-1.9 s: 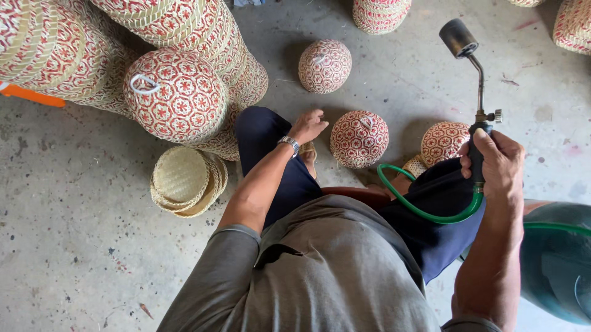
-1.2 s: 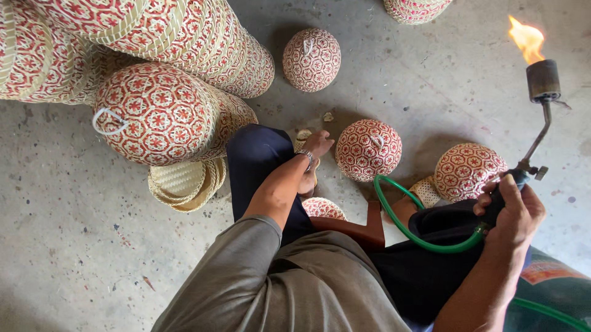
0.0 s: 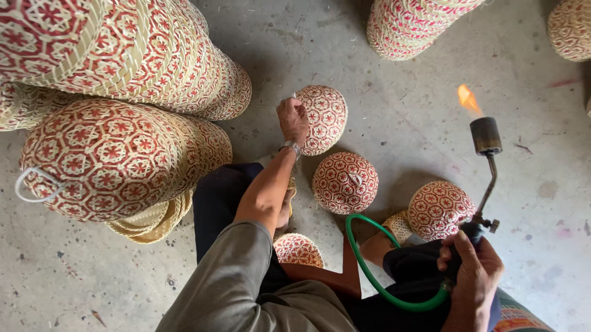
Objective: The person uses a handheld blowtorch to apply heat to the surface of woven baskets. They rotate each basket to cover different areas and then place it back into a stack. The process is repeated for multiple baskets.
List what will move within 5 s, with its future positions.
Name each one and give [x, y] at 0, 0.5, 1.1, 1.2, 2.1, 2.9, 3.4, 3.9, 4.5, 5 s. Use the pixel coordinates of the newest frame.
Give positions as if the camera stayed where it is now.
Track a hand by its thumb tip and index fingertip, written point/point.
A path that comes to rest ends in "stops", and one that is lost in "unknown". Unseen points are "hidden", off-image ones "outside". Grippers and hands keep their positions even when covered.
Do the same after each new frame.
blowtorch with green hose: [479, 212] [448, 230] [414, 274] [430, 278] [362, 326] [408, 328] outside outside [373, 304] [409, 331]
red-patterned woven dome basket: [316, 119] [363, 249] outside outside [256, 184] [250, 186] [254, 227] [240, 204] [236, 175] [244, 208]
left hand: [303, 106]/[299, 103] [334, 187]/[325, 184] [346, 252]/[342, 230] [338, 256]/[332, 236] [228, 144]/[235, 136] [193, 141]/[202, 135] [187, 154]/[194, 151] [190, 140]/[202, 148] [192, 132]/[204, 138] [197, 158]/[207, 160]
right hand: [459, 234]/[456, 232] [411, 241]/[414, 235] [384, 298]/[395, 289] [401, 303]/[414, 292] outside outside outside outside outside outside

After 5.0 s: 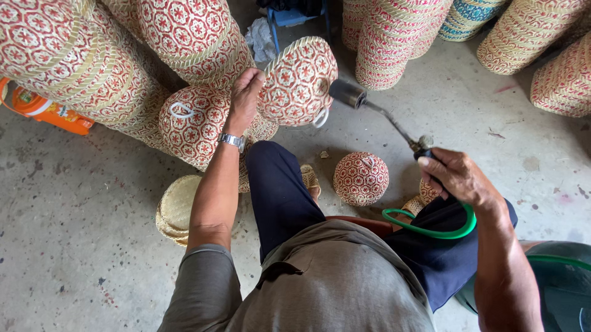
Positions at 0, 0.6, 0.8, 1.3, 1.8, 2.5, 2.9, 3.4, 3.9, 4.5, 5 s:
blowtorch with green hose: [411, 142] [418, 139] [411, 122] [403, 157] [446, 117] [440, 133] [448, 138] [451, 130] [433, 116] [430, 118] [430, 138]
red-patterned woven dome basket: [297, 82] [290, 76] [312, 96] [302, 76] [278, 61] [193, 124] [196, 119] [191, 120] stops
red-patterned woven dome basket: [361, 178] [361, 178] [361, 178] [361, 178] [361, 178] [361, 178] [361, 178] [361, 178] [359, 163] [356, 162] [324, 103]
left hand: [262, 75]/[266, 82] [246, 90]/[253, 87] [280, 102]/[286, 105] [263, 92]/[271, 86] [239, 87]/[233, 73] [177, 131]/[137, 142] [205, 113]/[154, 95] [292, 140]/[282, 118] [371, 173]/[366, 161] [340, 152]/[336, 152] [283, 107]/[286, 102]
right hand: [422, 160]/[428, 177] [426, 158]/[428, 175] [420, 141]/[427, 161] [415, 170]/[422, 187] [447, 141]/[442, 148] [443, 155]/[438, 162] [449, 159]/[445, 165] [450, 142]/[443, 146] [427, 135]/[429, 142] [422, 136]/[422, 143] [431, 156]/[424, 163]

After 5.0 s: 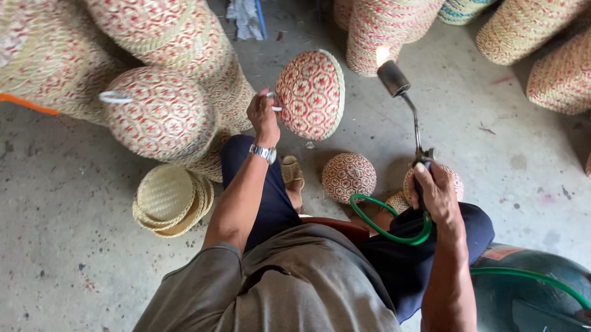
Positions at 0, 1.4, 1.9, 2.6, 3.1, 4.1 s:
blowtorch with green hose: [418, 146] [400, 154] [404, 141] [394, 148] [397, 164] [405, 129]
red-patterned woven dome basket: [310, 94] [275, 65] [283, 80] [279, 88] [275, 69] [318, 97]
left hand: [266, 98]/[269, 92] [227, 74]/[244, 63] [238, 74]/[248, 74] [243, 83]/[247, 81] [236, 80]/[241, 80] [291, 110]/[289, 112]
right hand: [418, 165]/[411, 172] [406, 180]/[411, 200] [411, 163]/[417, 185] [405, 173]/[414, 189] [410, 187]/[419, 203] [389, 154]/[395, 164]

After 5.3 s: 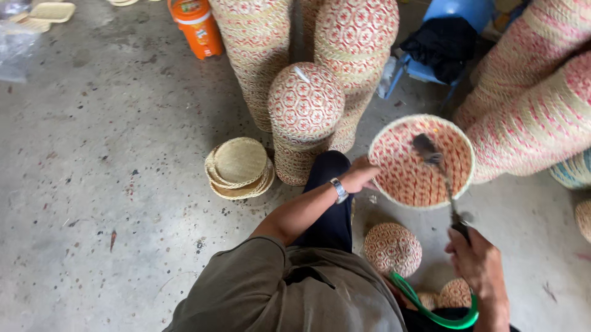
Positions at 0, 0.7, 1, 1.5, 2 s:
blowtorch with green hose: [452, 203] [432, 185] [433, 217] [456, 216] [465, 200]
red-patterned woven dome basket: [421, 161] [416, 141] [403, 128] [400, 124] [437, 150]
left hand: [380, 169]/[385, 159] [381, 163]/[377, 147] [377, 155]/[364, 137] [378, 146]/[362, 130] [395, 153]/[392, 149]
right hand: [453, 233]/[450, 241] [428, 206]/[433, 209] [433, 238]/[432, 249] [455, 240]/[454, 244] [466, 228]/[464, 236]

